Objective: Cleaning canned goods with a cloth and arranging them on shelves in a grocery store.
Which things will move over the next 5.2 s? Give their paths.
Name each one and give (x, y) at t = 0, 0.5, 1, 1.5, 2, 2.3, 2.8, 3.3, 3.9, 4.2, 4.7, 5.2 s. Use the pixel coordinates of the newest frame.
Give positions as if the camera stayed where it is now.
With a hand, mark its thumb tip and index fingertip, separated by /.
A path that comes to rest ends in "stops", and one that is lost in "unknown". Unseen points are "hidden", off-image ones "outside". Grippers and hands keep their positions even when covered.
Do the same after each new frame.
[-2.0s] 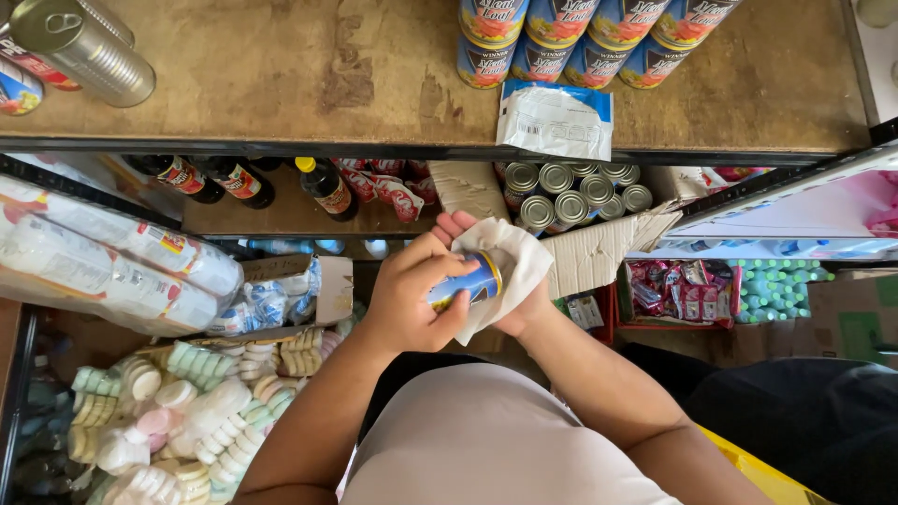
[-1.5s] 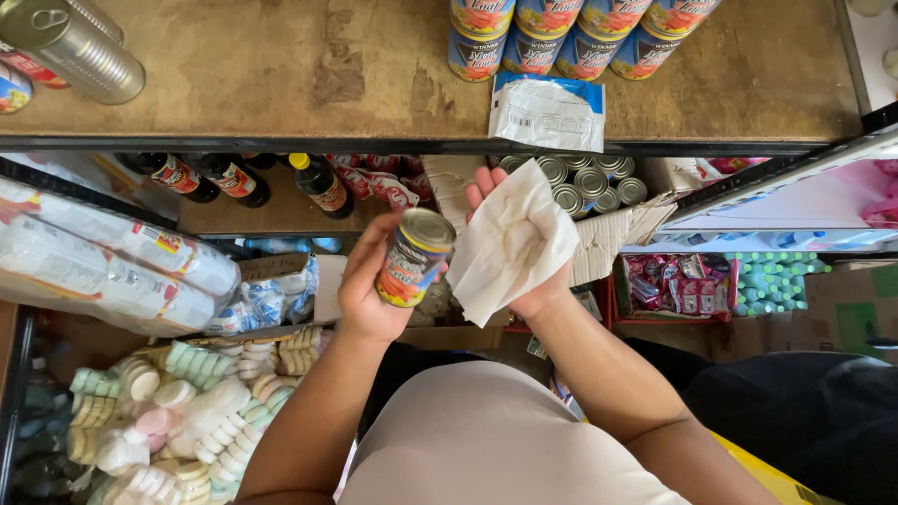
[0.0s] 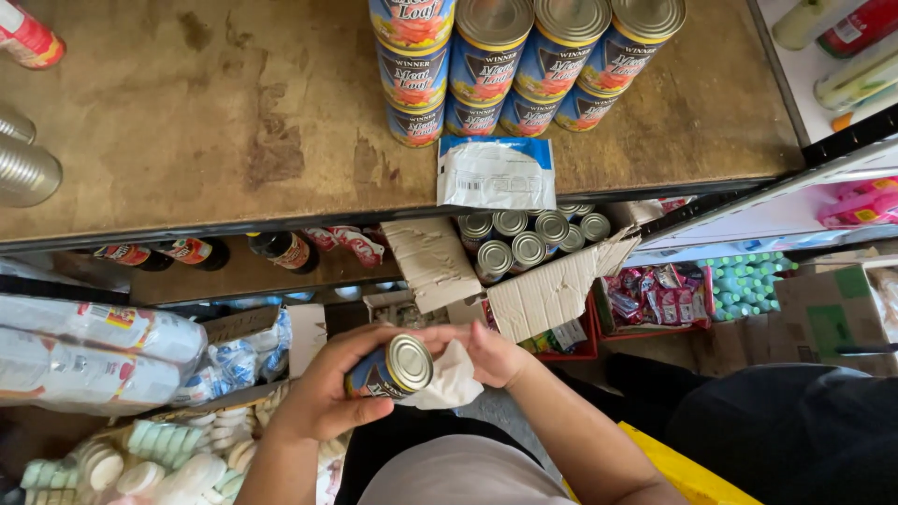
blue meat loaf can: (389, 369) (414, 369) (426, 374) (393, 335) (387, 329) (371, 333) (382, 337) (380, 341) (374, 333) (401, 342) (411, 341) (429, 358)
white wiping cloth: (449, 380) (454, 363) (452, 375) (450, 388) (421, 320) (446, 310) (415, 356) (429, 380) (410, 390) (428, 404) (436, 380) hidden
left hand: (392, 410)/(415, 348) (422, 402)/(436, 346) (433, 406)/(443, 349) (404, 359)/(409, 314) (401, 332)/(373, 293) (394, 338)/(356, 300) (390, 340)/(368, 298) (392, 345)/(373, 299) (348, 340)/(357, 294) (390, 358)/(391, 309) (438, 371)/(381, 316) (465, 376)/(410, 348)
right hand: (476, 329)/(414, 343) (444, 401)/(432, 380) (453, 381)/(446, 369) (461, 381)/(465, 368) (423, 346)/(440, 343) (450, 306)/(464, 307) (423, 376)/(406, 329) (423, 360)/(412, 346) (421, 385)/(405, 335) (423, 366)/(425, 300) (432, 365)/(432, 318) (472, 342)/(452, 332)

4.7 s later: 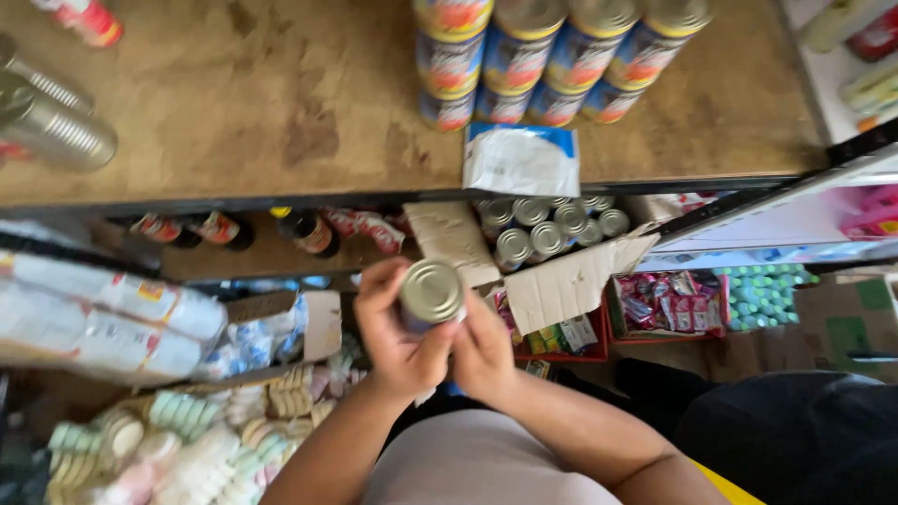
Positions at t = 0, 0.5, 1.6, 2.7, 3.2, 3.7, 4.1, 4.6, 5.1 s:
blue meat loaf can: (431, 297) (449, 308) (475, 312) (432, 341) (384, 315) (324, 251) (340, 279) (320, 262) hidden
white wiping cloth: (452, 344) hidden (493, 335) (463, 334) (409, 300) (347, 305) (351, 291) (333, 282) (370, 270)
left hand: (455, 326)/(403, 274) (481, 327)/(433, 295) (493, 339)/(436, 266) (426, 335)/(465, 251) (381, 309)/(411, 241) (306, 264)/(337, 215) (329, 299)/(340, 241) (307, 289)/(324, 232) (358, 282)/(375, 230)
right hand: (448, 330)/(450, 285) (486, 313)/(467, 304) (523, 301)/(494, 273) (485, 372)/(448, 319) (421, 329)/(409, 303) (354, 322)/(359, 270) (348, 302)/(377, 236) (340, 294)/(352, 225) (384, 330)/(369, 269)

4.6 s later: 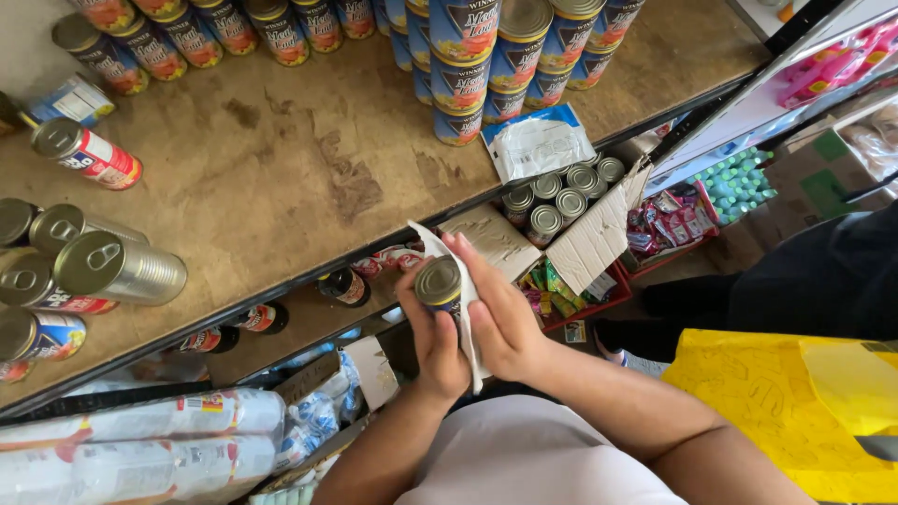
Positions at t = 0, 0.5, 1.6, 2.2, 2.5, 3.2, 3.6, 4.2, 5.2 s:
blue meat loaf can: (441, 288) hidden (536, 241) (545, 235) (563, 240) (566, 247) (541, 248) (521, 242) (528, 229)
white wiping cloth: (464, 302) (492, 279) (551, 292) (576, 275) (563, 268) (570, 259) (557, 224) (564, 247) (567, 260)
left hand: (447, 315)/(427, 259) (468, 296)/(460, 244) (571, 257)/(480, 222) (586, 252)/(501, 224) (604, 262)/(524, 223) (603, 264)/(532, 231) (587, 268)/(517, 220) (553, 263)/(495, 220) (538, 251)/(511, 205)
right hand: (476, 310)/(463, 244) (525, 329)/(491, 279) (570, 281)/(530, 250) (600, 247)/(542, 231) (596, 234)/(543, 244) (584, 251)/(556, 218) (566, 277)/(555, 250) (614, 304)/(560, 264) (581, 283)/(563, 233)

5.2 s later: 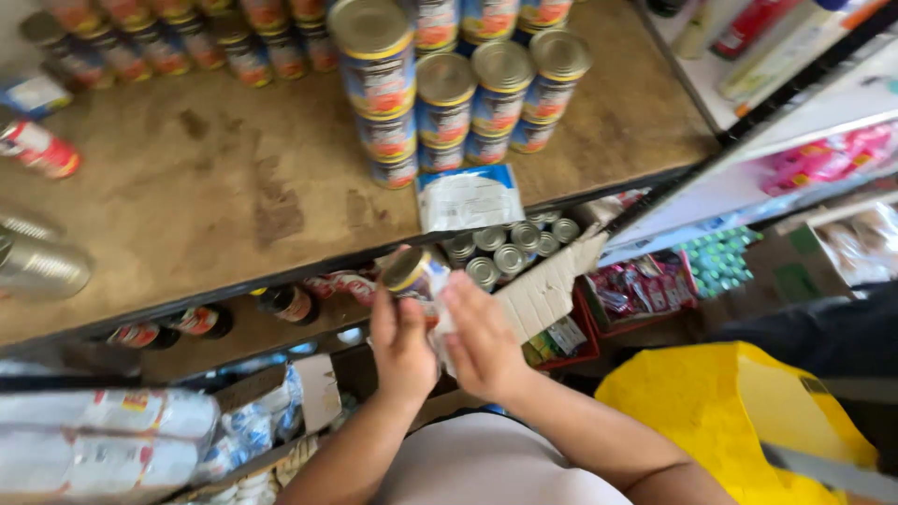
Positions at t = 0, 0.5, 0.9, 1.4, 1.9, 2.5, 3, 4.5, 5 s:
blue meat loaf can: (414, 281) (422, 273) (414, 288) (403, 309) (383, 339) (373, 313) (260, 204) (190, 23) (213, 13)
white wiping cloth: (443, 316) (486, 294) (474, 299) (419, 365) (433, 381) (420, 330) (456, 306) (511, 327) (508, 328)
left hand: (413, 304)/(407, 256) (390, 287)/(422, 251) unknown
right hand: (454, 341)/(444, 290) (473, 325)/(465, 297) (467, 326)/(475, 271) (435, 312)/(411, 287) (419, 291)/(399, 320) (415, 257)/(408, 303) (461, 260)/(447, 282) (531, 285)/(514, 285) (529, 286)/(510, 288)

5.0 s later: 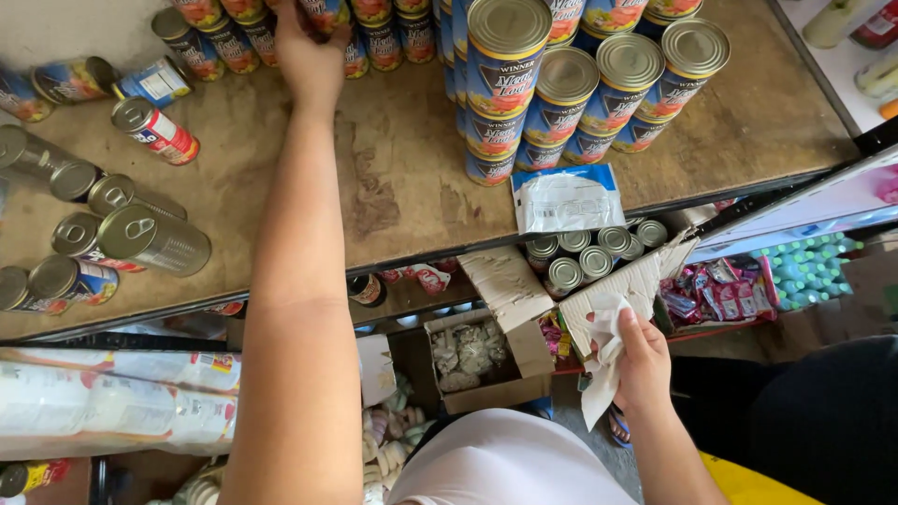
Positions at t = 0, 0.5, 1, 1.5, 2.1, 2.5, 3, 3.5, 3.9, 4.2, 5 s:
blue meat loaf can: (323, 13) (312, 28) hidden hidden hidden hidden hidden hidden hidden hidden hidden
white wiping cloth: (603, 353) (603, 352) (654, 340) (639, 235) (660, 265) (678, 292) (530, 345) (497, 345) (503, 350) (510, 351) (533, 356)
blue meat loaf can: hidden hidden hidden hidden (655, 227) (651, 294) (499, 361) (443, 358) (464, 358) (480, 354) (474, 342)
left hand: (345, 26)/(315, 0) (343, 22)/(311, 6) (472, 219)/(461, 204) (565, 348)/(576, 327) (532, 350)/(540, 334) (588, 368)/(576, 302) (518, 374)/(511, 316) (459, 361)/(462, 311) (482, 359)/(483, 317) (505, 351)/(498, 318) (508, 348)/(487, 318)
right hand: (631, 313)/(606, 310) (632, 308)/(604, 310) (660, 310)/(649, 321) (638, 241)/(638, 221) (633, 234)/(663, 218) (646, 312)/(657, 289) (510, 359)/(505, 325) (499, 354)/(495, 326) (508, 335)/(507, 334) (523, 323)/(513, 325) (539, 349)/(541, 347)

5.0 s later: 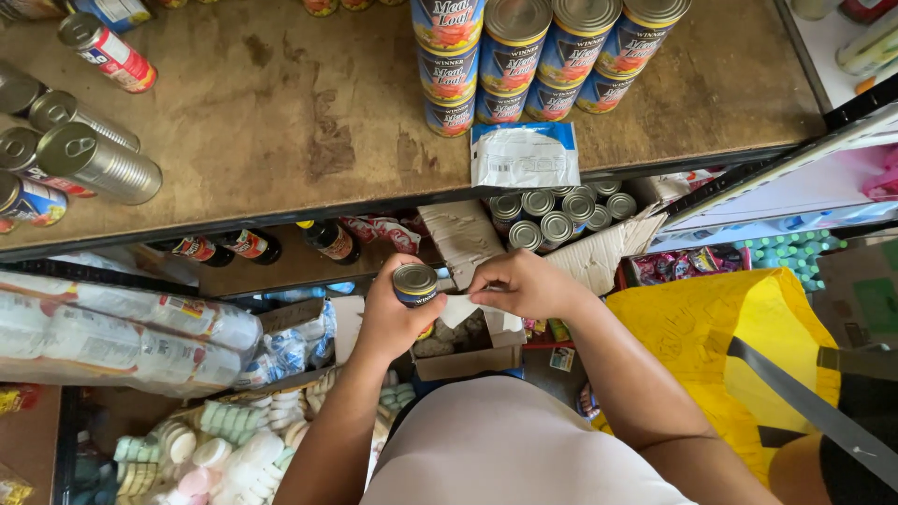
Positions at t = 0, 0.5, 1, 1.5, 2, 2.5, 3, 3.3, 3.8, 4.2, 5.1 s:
white wiping cloth: (470, 310) (458, 303) (472, 288) (409, 304) (409, 336) (424, 331) (423, 333) (435, 321) (424, 313) (427, 343) (442, 305)
blue meat loaf can: (415, 295) (420, 303) (399, 282) (399, 276) (385, 278) (387, 276) (396, 271) (421, 275) (398, 269) (407, 270) (428, 269)
left hand: (448, 302)/(431, 272) (440, 322)/(428, 281) (428, 294)/(407, 265) (367, 270)/(397, 257) (359, 274)/(386, 253) (367, 289)/(377, 245) (378, 284)/(387, 238) (405, 281)/(416, 241) (378, 280)/(383, 239) (391, 282)/(401, 242) (421, 272)/(420, 231)
right hand: (476, 303)/(479, 302) (475, 310)/(472, 302) (485, 263)/(489, 269) (428, 349)/(431, 351) (425, 312)/(404, 269) (425, 318)/(418, 272) (425, 325)/(419, 282) (451, 289)/(437, 234) (430, 321)/(418, 274) (427, 321)/(416, 281) (451, 314)/(443, 241)

